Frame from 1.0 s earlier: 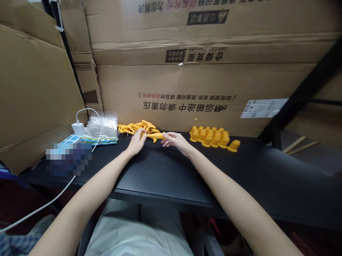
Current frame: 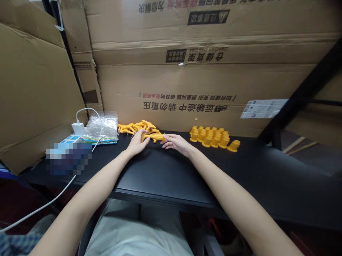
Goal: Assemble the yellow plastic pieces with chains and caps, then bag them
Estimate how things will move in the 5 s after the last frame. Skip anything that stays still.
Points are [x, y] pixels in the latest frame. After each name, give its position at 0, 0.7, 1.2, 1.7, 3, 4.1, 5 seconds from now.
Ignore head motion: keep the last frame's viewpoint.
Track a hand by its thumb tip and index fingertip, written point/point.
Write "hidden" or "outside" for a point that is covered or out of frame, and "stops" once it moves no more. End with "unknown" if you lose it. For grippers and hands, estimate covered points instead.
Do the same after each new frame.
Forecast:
yellow T-handle piece with cap: [154, 136] [155, 137] [155, 136] [169, 126] [187, 133] stops
yellow plastic cap: [234, 146] [234, 146] [234, 146] [234, 146] [234, 146] [238, 142] [173, 138]
left hand: [149, 138]/[148, 135] [149, 138]/[148, 135] [149, 139]/[148, 135] [147, 137]/[145, 128] [148, 141]/[148, 134] [147, 141]/[148, 134] [140, 142]/[142, 134]
right hand: [162, 136]/[161, 138] [162, 136]/[161, 138] [162, 135]/[162, 137] [172, 130]/[176, 128] [183, 138]/[186, 138] [231, 143]/[236, 139] [168, 139]/[172, 139]

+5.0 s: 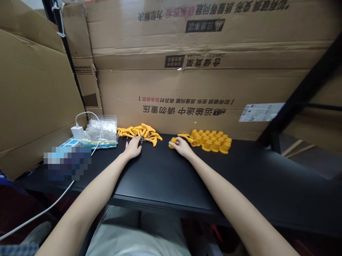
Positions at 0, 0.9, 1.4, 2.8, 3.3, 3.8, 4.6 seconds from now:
yellow plastic cap: [173, 142] [170, 141] [169, 141] [159, 142] stops
yellow T-handle piece with chain: hidden [122, 132] [126, 126] [129, 132] [139, 136] [143, 139] [144, 138]
left hand: [140, 146]/[141, 137] [128, 139]/[128, 136] [127, 132]/[131, 127] [135, 135]/[135, 129] [141, 139]/[143, 132] [143, 142]/[143, 138] [141, 140]/[143, 136]
right hand: [167, 143]/[172, 142] [167, 144]/[169, 143] [166, 144]/[167, 143] [157, 145]/[154, 139] [157, 144]/[152, 137] [158, 144]/[154, 136] [160, 133]/[160, 143]

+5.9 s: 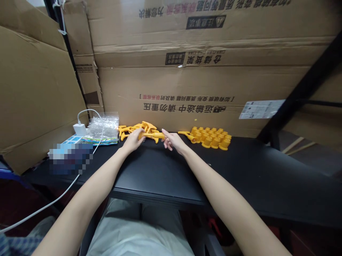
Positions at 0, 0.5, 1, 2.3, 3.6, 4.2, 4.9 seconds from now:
right hand: [161, 128]/[163, 140] [164, 127]/[161, 137] [160, 133]/[159, 130] [160, 135]/[161, 134] [159, 131]/[159, 138] [163, 129]/[160, 141] [163, 131]/[161, 136]

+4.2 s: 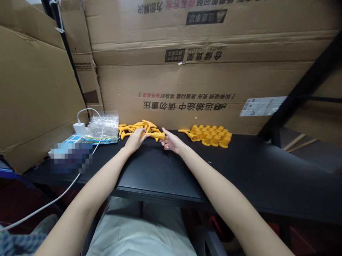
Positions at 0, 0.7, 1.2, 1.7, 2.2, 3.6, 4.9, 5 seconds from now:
yellow plastic cap: [160, 136] [161, 134] [185, 132] [183, 134] stops
yellow T-handle piece with chain: [148, 134] [148, 132] [180, 129] stops
yellow plastic cap: hidden hidden hidden hidden [194, 131] [162, 138] [156, 135] [157, 135]
yellow T-handle piece with chain: hidden hidden hidden hidden hidden [126, 130] [142, 131] [143, 132]
left hand: [148, 135]/[146, 132] [149, 137]/[148, 130] [148, 137]/[147, 130] [147, 138]/[148, 132] [146, 139]/[147, 136] [131, 136]/[132, 134] [145, 136]/[147, 131] [145, 135]/[146, 129]
right hand: [163, 128]/[160, 139] [163, 129]/[161, 135] [182, 135]/[185, 132] [178, 138]/[179, 132] [184, 131]/[184, 127] [159, 142]/[160, 139] [158, 138]/[154, 134] [158, 138]/[154, 133]

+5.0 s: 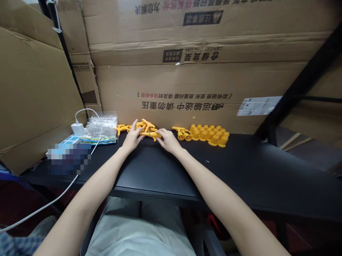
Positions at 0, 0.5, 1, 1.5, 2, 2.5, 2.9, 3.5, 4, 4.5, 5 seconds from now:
yellow plastic cap: [155, 134] [155, 135] [157, 134] [157, 135] [156, 134] [156, 134] [156, 133] [156, 134] [157, 134] [158, 133] [179, 131]
yellow T-handle piece with chain: [142, 132] [144, 134] [144, 134] [144, 134] [143, 134] [143, 134] [142, 134] [142, 135] [143, 135] [144, 134] [173, 125]
right hand: [157, 138]/[153, 133] [157, 138]/[153, 132] [158, 130]/[161, 137] [157, 131]/[160, 138] [156, 134]/[159, 135] [158, 131]/[156, 133] [158, 134]/[156, 130] [158, 132]/[156, 135] [158, 129]/[158, 138] [161, 128]/[159, 133] [175, 133]/[178, 128]

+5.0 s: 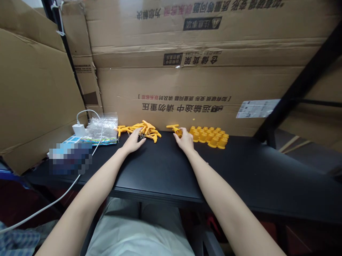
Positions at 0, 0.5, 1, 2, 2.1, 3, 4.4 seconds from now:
yellow plastic cap: [196, 138] [196, 138] [194, 136] [192, 135] [192, 135] [165, 135] [164, 135]
yellow T-handle piece with chain: [121, 129] [121, 129] [121, 129] [121, 129] [121, 129] [121, 130] [127, 119]
left hand: [145, 139]/[144, 128] [145, 139]/[144, 130] [144, 140]/[144, 131] [144, 143]/[142, 135] [144, 144]/[142, 135] [127, 138]/[123, 138] [124, 129]/[129, 124]
right hand: [175, 134]/[178, 130] [174, 135]/[177, 129] [190, 134]/[190, 134] [190, 134]/[190, 134] [190, 133]/[190, 133] [160, 142]/[160, 139] [160, 143]/[159, 139]

